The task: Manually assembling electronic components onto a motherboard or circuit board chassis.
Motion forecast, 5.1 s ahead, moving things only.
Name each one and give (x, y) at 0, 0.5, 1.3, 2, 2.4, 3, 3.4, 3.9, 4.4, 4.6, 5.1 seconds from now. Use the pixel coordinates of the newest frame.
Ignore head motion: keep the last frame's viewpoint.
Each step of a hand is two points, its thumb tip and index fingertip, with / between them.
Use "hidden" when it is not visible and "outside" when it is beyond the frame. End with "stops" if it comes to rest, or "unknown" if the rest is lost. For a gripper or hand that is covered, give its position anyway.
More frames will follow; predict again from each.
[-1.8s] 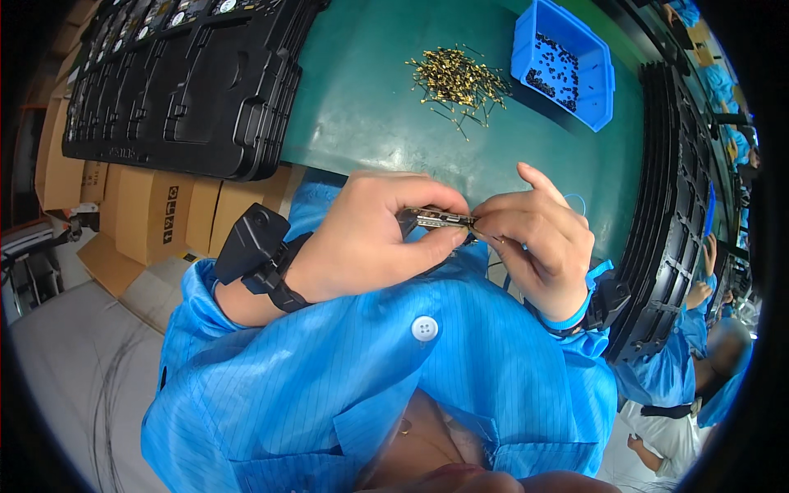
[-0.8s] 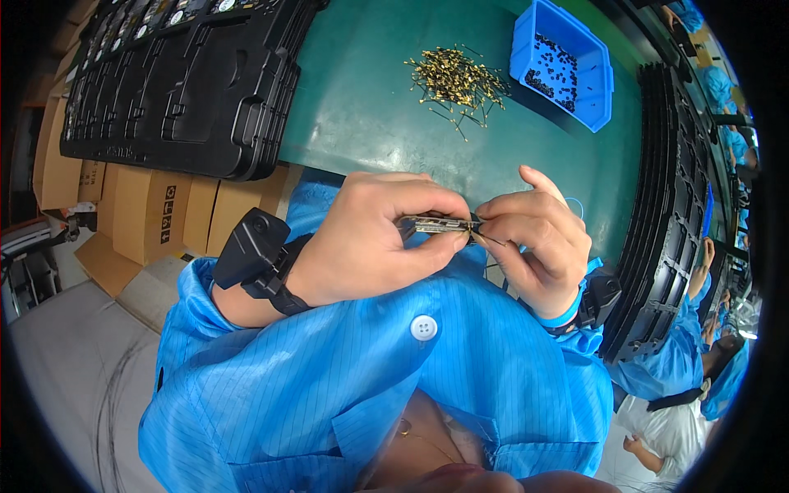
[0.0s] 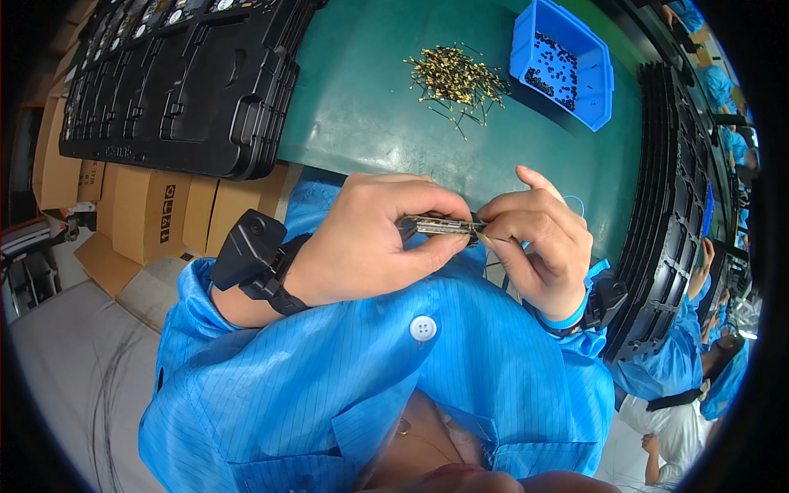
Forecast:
thin black cable with gold connectors: (487, 233) (485, 231) (497, 211) (483, 186) (481, 188) (480, 189) (480, 189) (480, 191) stops
left hand: (450, 241)/(457, 221) (451, 243)/(461, 220) (451, 224)/(453, 203) (461, 198)/(459, 183) (462, 201)/(458, 183) (462, 201)/(458, 183) (462, 201)/(459, 184) (461, 206)/(460, 188) (459, 214)/(459, 196) stops
right hand: (485, 237)/(492, 232) (485, 240)/(489, 234) (490, 216)/(496, 209) (489, 198)/(491, 188) stops

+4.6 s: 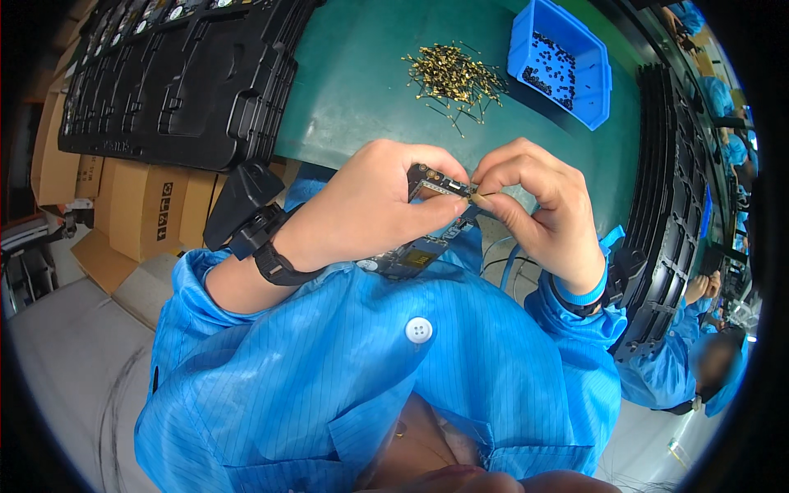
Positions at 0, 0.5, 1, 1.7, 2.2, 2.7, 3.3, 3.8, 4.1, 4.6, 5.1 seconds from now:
black circuit board: (420, 226) (419, 223) (429, 217) (436, 213) (435, 216) (434, 225) (432, 228) (431, 230) (423, 231) (414, 216) (420, 210)
thin black cable with gold connectors: (480, 191) (478, 191) (487, 193) (489, 205) (487, 210) (485, 219) (482, 214) (479, 217) (470, 200) (466, 174) (464, 154)
left hand: (454, 209)/(456, 192) (454, 208)/(455, 190) (454, 213)/(457, 191) (452, 222)/(461, 203) (452, 230)/(458, 208) (454, 232)/(457, 215) (448, 235)/(452, 213) (446, 232)/(452, 213) (440, 220)/(448, 203) (449, 195)/(443, 161) (445, 167)/(435, 141)
right hand: (485, 200)/(491, 191) (484, 198)/(490, 189) (482, 207)/(487, 186) (486, 217)/(483, 201) (484, 223)/(484, 210) (483, 229)/(481, 216) (480, 226)/(478, 214) (479, 230)/(477, 217) (473, 219)/(468, 195) (461, 196)/(462, 182) (463, 191)/(462, 175)

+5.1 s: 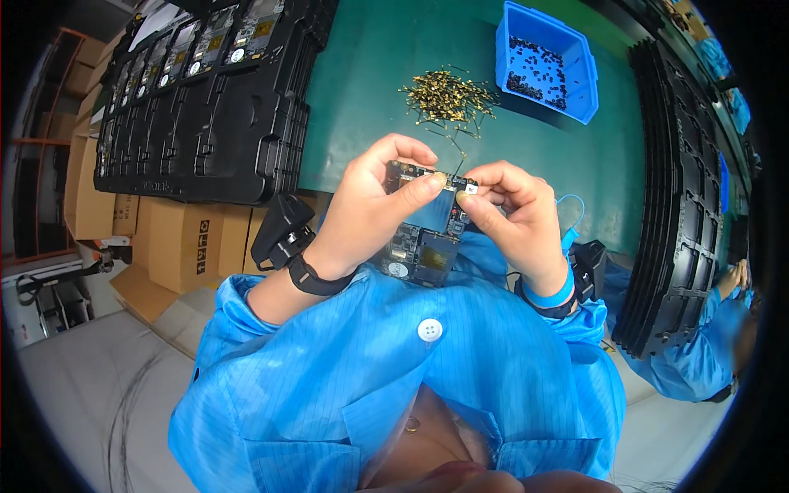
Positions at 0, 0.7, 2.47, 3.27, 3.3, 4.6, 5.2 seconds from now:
black circuit board: (424, 223) (426, 223) (450, 211) (446, 209) (447, 209) (424, 236) (427, 228)
thin black cable with gold connectors: (457, 169) (457, 166) (520, 189) (513, 186) (513, 186) (478, 165) (461, 166)
left hand: (439, 182)/(432, 161) (443, 188)/(434, 169) (452, 219)/(432, 187) (451, 219)/(431, 189) (451, 219)/(432, 189) (444, 206)/(480, 248) (437, 209)/(430, 198)
right hand: (461, 202)/(459, 187) (460, 197)/(460, 184) (502, 207)/(499, 196) (503, 197)/(502, 181) (502, 196)/(501, 182) (464, 213)/(462, 195) (480, 203)/(461, 191)

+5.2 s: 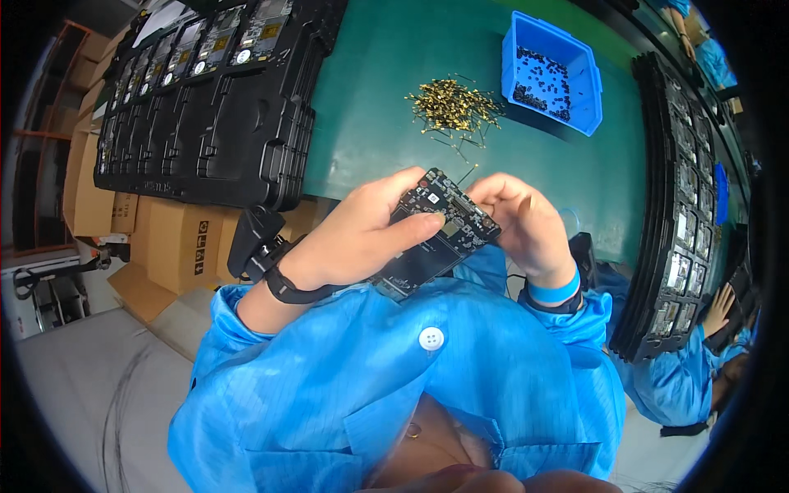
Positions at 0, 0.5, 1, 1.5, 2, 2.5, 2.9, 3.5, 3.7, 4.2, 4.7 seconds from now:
black circuit board: (432, 237) (447, 251) (449, 251) (449, 252) (449, 257) (450, 259) (450, 260) (463, 253) (463, 253) (463, 250) (464, 241)
thin black cable with gold connectors: (467, 175) (485, 207) (488, 225) (496, 219) (492, 229) (493, 234) (491, 234) (490, 243) (489, 244) (493, 242) (498, 240)
left hand: (442, 218)/(435, 206) (461, 228)/(447, 219) (463, 229)/(441, 220) (462, 230)/(440, 221) (468, 239)/(445, 230) (468, 240)/(451, 230) (469, 243)/(448, 231) (463, 255)/(443, 235) (459, 256)/(443, 238) (455, 250)/(442, 237) (459, 236)/(434, 235)
right hand: (485, 212)/(466, 200) (495, 202)/(484, 201) (491, 225)/(491, 216) (501, 223)/(496, 215) (494, 231)/(491, 224) (494, 238)/(495, 230) (495, 236)/(496, 232) (514, 254)/(511, 235) (515, 260)/(510, 233) (514, 269)/(505, 237) (508, 245)/(511, 220)

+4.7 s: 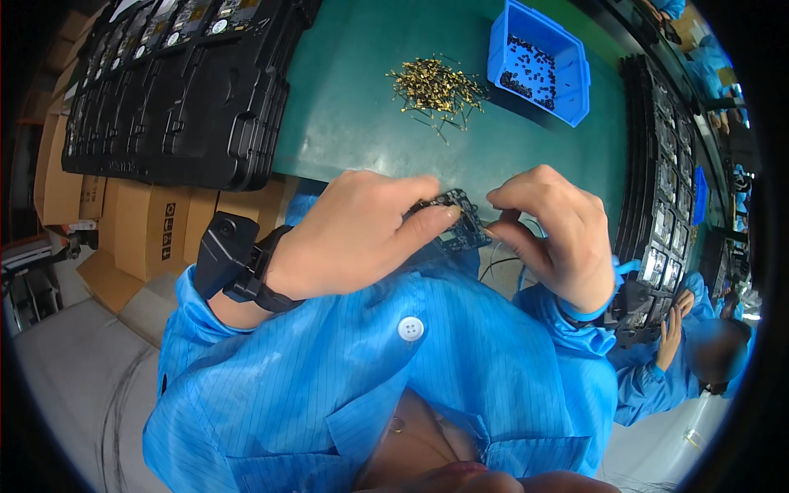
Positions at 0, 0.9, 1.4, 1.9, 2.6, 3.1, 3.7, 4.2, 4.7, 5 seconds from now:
black circuit board: (446, 226) (449, 230) (449, 234) (449, 233) (452, 234) (454, 235) (452, 234) (450, 237) (453, 242) (452, 246)
thin black cable with gold connectors: (482, 227) (472, 220) (471, 223) (471, 221) (474, 227) (478, 230) (474, 230) (480, 234) (476, 238) (475, 242)
left hand: (442, 221)/(414, 219) (445, 221)/(409, 223) (447, 226)/(412, 226) (443, 230)/(411, 227) (445, 235)/(418, 229) (447, 238)/(418, 230) (442, 239)/(417, 229) (444, 246)/(419, 233) (445, 251)/(422, 239) (445, 257)/(422, 242)
right hand: (494, 232)/(499, 206) (485, 221)/(489, 214) (486, 228)/(490, 217) (491, 232)/(489, 215) (498, 239)/(492, 217) (499, 240)/(503, 227) (498, 244)/(499, 230) (475, 246)/(483, 226) (479, 247)/(483, 234) (478, 253)/(483, 239)

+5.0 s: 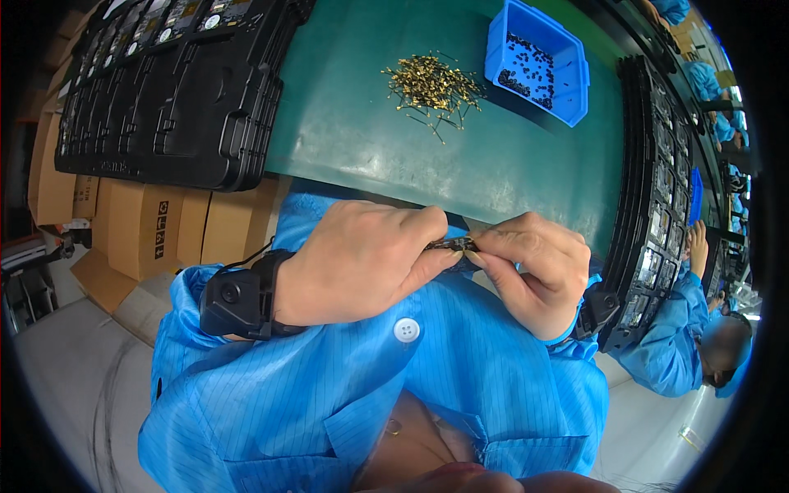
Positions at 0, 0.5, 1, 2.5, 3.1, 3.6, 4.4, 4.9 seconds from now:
left hand: (440, 259)/(417, 244) (437, 263)/(418, 246) (438, 264)/(417, 249) (441, 258)/(423, 241) (447, 242)/(427, 227) (448, 240)/(430, 228) (447, 253)/(429, 234) (447, 253)/(424, 235)
right hand: (473, 255)/(479, 242) (469, 260)/(477, 244) (470, 266)/(478, 247) (471, 242)/(468, 235) (468, 234)/(472, 226) (473, 241)/(480, 235) (476, 249)/(490, 237) (477, 248)/(491, 237)

